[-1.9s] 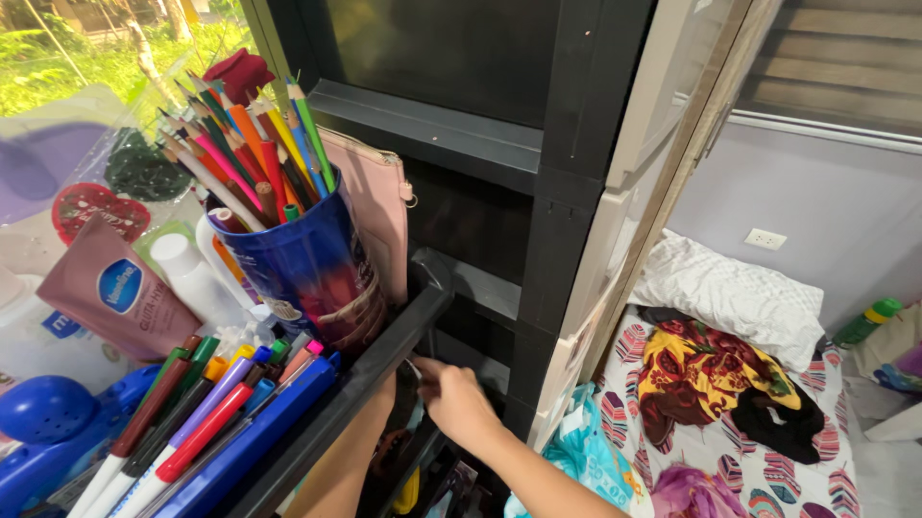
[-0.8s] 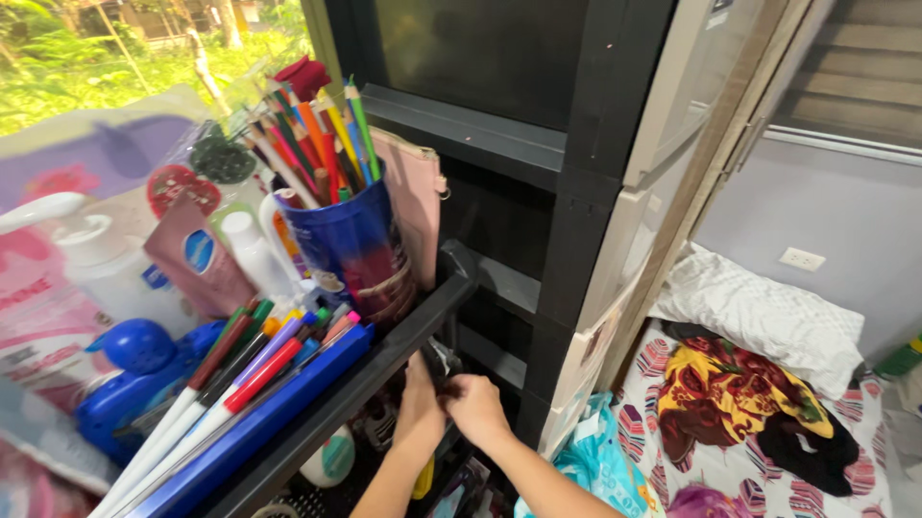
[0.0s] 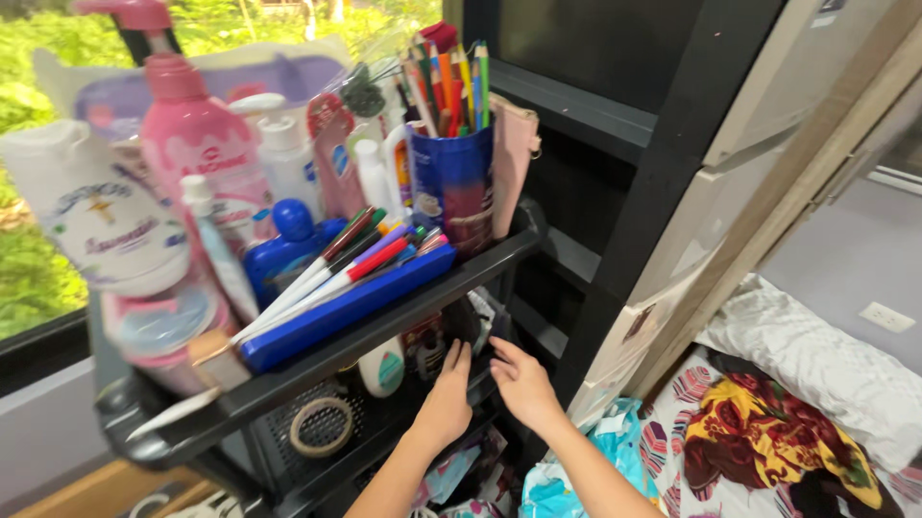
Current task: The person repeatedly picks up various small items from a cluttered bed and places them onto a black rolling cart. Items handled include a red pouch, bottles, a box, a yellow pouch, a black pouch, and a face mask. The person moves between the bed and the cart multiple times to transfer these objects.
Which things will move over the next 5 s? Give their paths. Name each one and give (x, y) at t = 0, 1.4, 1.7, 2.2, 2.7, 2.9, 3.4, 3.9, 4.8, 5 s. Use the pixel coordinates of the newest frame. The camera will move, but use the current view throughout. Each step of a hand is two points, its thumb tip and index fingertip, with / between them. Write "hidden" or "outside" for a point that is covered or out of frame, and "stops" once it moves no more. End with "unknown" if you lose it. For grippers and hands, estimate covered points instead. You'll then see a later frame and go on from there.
slim white tube: hidden (397, 488) (397, 488) (397, 488) hidden hidden hidden (433, 416) hidden hidden
left hand: (456, 400)/(464, 340) outside outside outside (418, 488)/(422, 472) (419, 487)/(423, 473) (429, 499)/(428, 469) (426, 403)/(419, 395) (381, 300)/(372, 284) (389, 303)/(379, 287)
right hand: (494, 368)/(493, 338) outside outside outside/(521, 503) (461, 490)/(449, 460) (461, 483)/(450, 458) (462, 495)/(450, 461) (455, 452)/(447, 434) (441, 366)/(435, 341) (441, 362)/(434, 338)

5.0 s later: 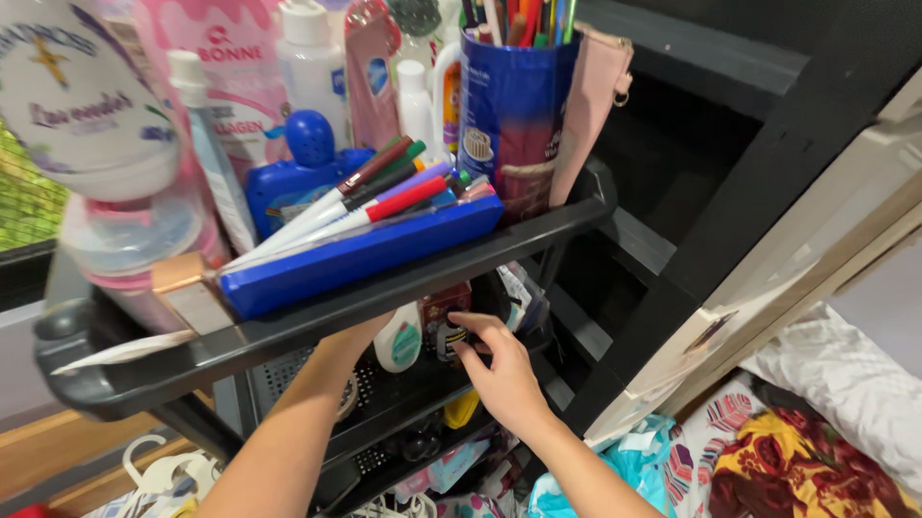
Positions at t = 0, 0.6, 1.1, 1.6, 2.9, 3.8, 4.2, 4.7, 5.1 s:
left hand: (407, 269)/(399, 250) (433, 238)/(428, 228) (399, 234)/(393, 221) (397, 233)/(390, 221) (404, 313)/(395, 284) (394, 386)/(374, 351) (392, 394)/(371, 358) (389, 403)/(365, 370) (388, 400)/(363, 369)
right hand: (457, 344)/(452, 315) (462, 318)/(453, 289) (481, 330)/(472, 307) (477, 330)/(469, 306) (486, 354)/(482, 322) (477, 453)/(458, 379) (460, 454)/(453, 387) (446, 460)/(441, 401) (437, 458)/(439, 401)

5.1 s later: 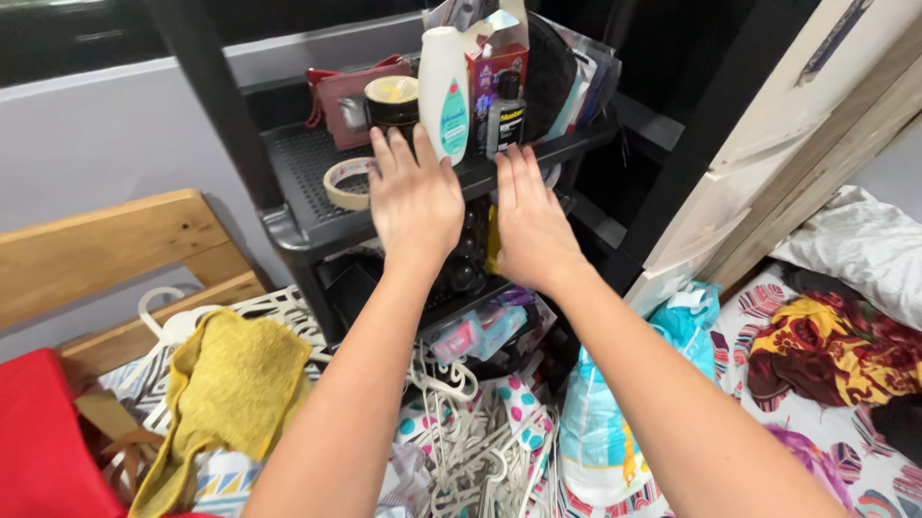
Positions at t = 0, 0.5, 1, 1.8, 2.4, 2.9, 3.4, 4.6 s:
black bubble-shaped case: (467, 256) (467, 256) (467, 256) (468, 259) (725, 417) (733, 513) outside hidden
left hand: (445, 161)/(413, 126) (468, 209)/(432, 158) (455, 331)/(425, 280) (486, 333)/(449, 278) (660, 473)/(702, 418) (659, 485)/(670, 429) (628, 464)/(622, 436) (497, 336)/(480, 281)
right hand: (504, 234)/(504, 153) (498, 321)/(485, 234) (529, 382)/(518, 331) (566, 380)/(571, 343) (763, 424)/(770, 418) outside outside (583, 342)/(580, 327)

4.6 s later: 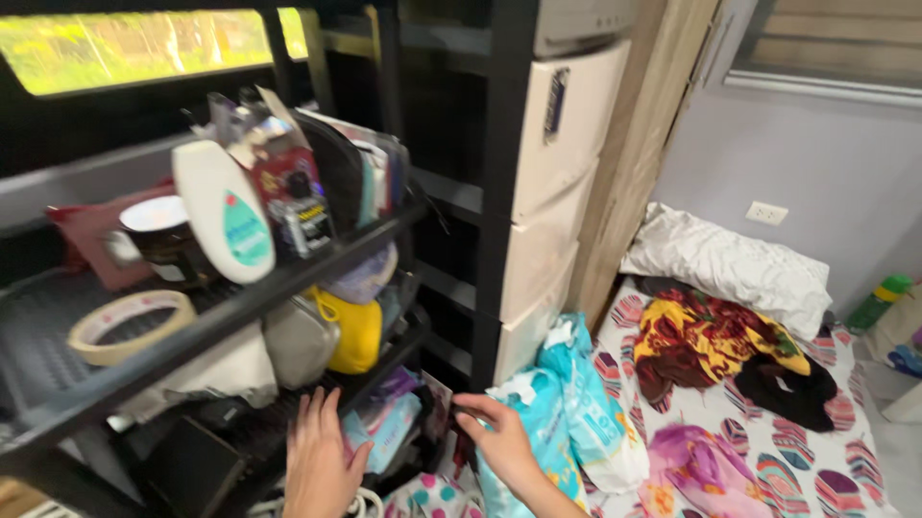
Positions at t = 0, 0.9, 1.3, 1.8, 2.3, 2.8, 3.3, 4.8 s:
purple mesh pouch with yellow zipper: (363, 273) (368, 292) (420, 336) (522, 422) (625, 488) (619, 500) (621, 501) hidden
left hand: (368, 445)/(332, 388) (359, 464)/(315, 394) (358, 458)/(314, 391) (498, 409)/(490, 394) (609, 476)/(597, 464) (610, 516)/(593, 513) outside/(581, 488) (340, 418)/(286, 376)
right hand: (463, 420)/(458, 404) (382, 291)/(393, 296) (452, 345)/(446, 340) (562, 428)/(559, 416) (662, 515)/(696, 475) outside/(648, 485) outside/(640, 466) (317, 347)/(336, 354)

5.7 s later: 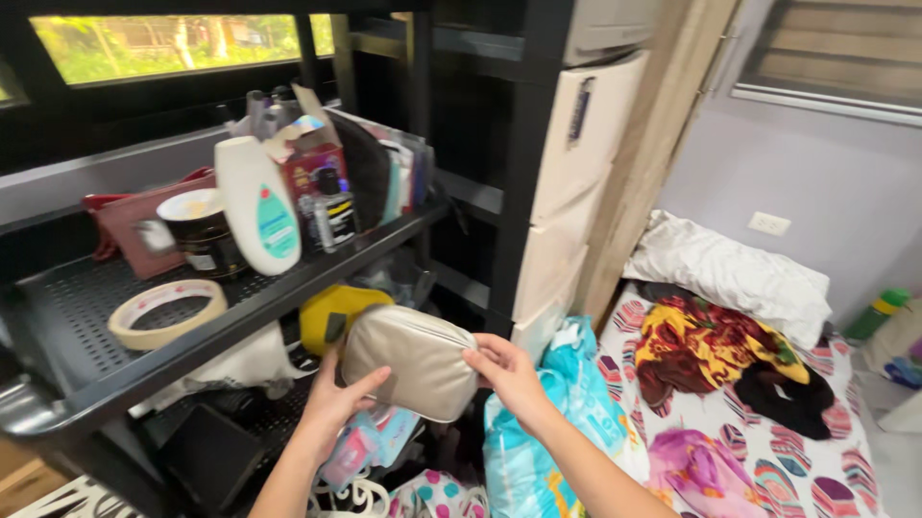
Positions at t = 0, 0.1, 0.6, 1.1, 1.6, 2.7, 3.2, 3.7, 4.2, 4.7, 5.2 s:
purple mesh pouch with yellow zipper: hidden hidden (648, 516) (636, 492) (631, 501) stops
gray zippered pouch: (411, 363) (441, 370) (587, 415) (610, 469) (600, 489) (620, 483) (620, 483) (620, 483) (620, 483) (620, 483) hidden
white printed cloth pouch: (230, 367) (230, 367) (230, 367) (230, 367) (230, 367) (230, 367) (230, 367) (267, 368) (335, 350) (462, 415) (608, 477)
left hand: (384, 371)/(351, 339) (401, 364)/(384, 347) (538, 422)/(528, 388) (582, 486)/(562, 473) (596, 512)/(566, 483) (454, 405)/(447, 371) (322, 414)/(278, 375) (329, 415)/(247, 394) (318, 412)/(265, 401) (472, 400)/(444, 382) (628, 492)/(602, 438)
right hand: (468, 352)/(461, 345) (495, 355)/(488, 341) (603, 423)/(603, 402) (633, 517)/(644, 485) (652, 505)/(656, 480) (546, 461)/(550, 414) (384, 408)/(373, 372) (281, 392)/(279, 383) (376, 406)/(372, 396) (543, 453)/(541, 439) (650, 478)/(637, 479)

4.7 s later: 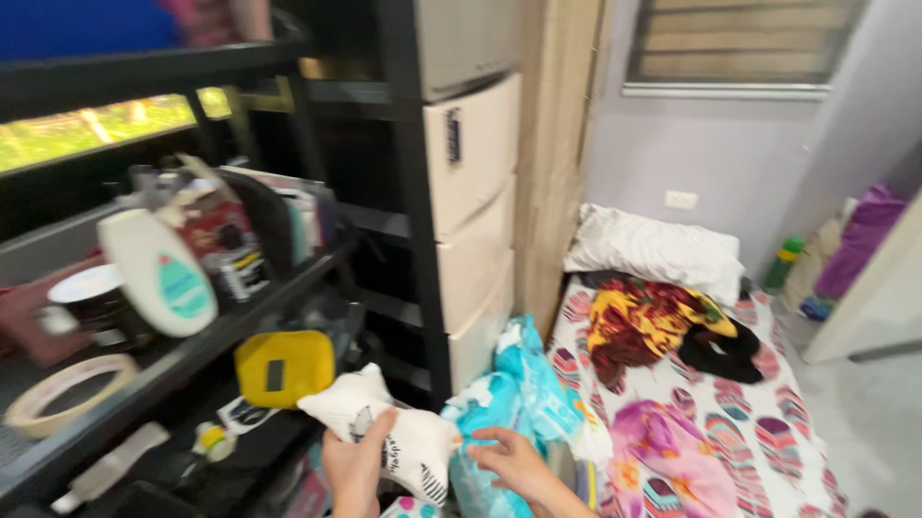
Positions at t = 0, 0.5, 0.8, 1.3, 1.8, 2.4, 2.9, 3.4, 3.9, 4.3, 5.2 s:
white printed cloth pouch: (386, 432) (552, 459) (569, 451) (555, 462) (558, 453) (556, 437) stops
yellow pouch with gray label: (285, 367) (285, 367) (285, 367) (285, 367) (285, 367) (285, 367) (283, 374) (277, 387) (323, 385) (443, 385) (607, 474)
left hand: (390, 414)/(364, 403) (563, 470)/(536, 425) (568, 464)/(546, 429) (551, 468)/(523, 471) (518, 495)/(493, 456) (337, 448)/(329, 415) (280, 453)/(233, 421) (275, 448)/(212, 419) (293, 432)/(224, 402) (406, 390)/(396, 386) (594, 492)/(577, 481)
right hand: (469, 451)/(470, 438) (587, 452)/(580, 456) (599, 452)/(600, 451) (591, 456)/(593, 450) (566, 471)/(579, 437) (433, 445)/(430, 406) (296, 403)/(296, 365) (282, 382)/(291, 379) (360, 382)/(354, 374) (503, 370)/(498, 354) (643, 445)/(643, 429)

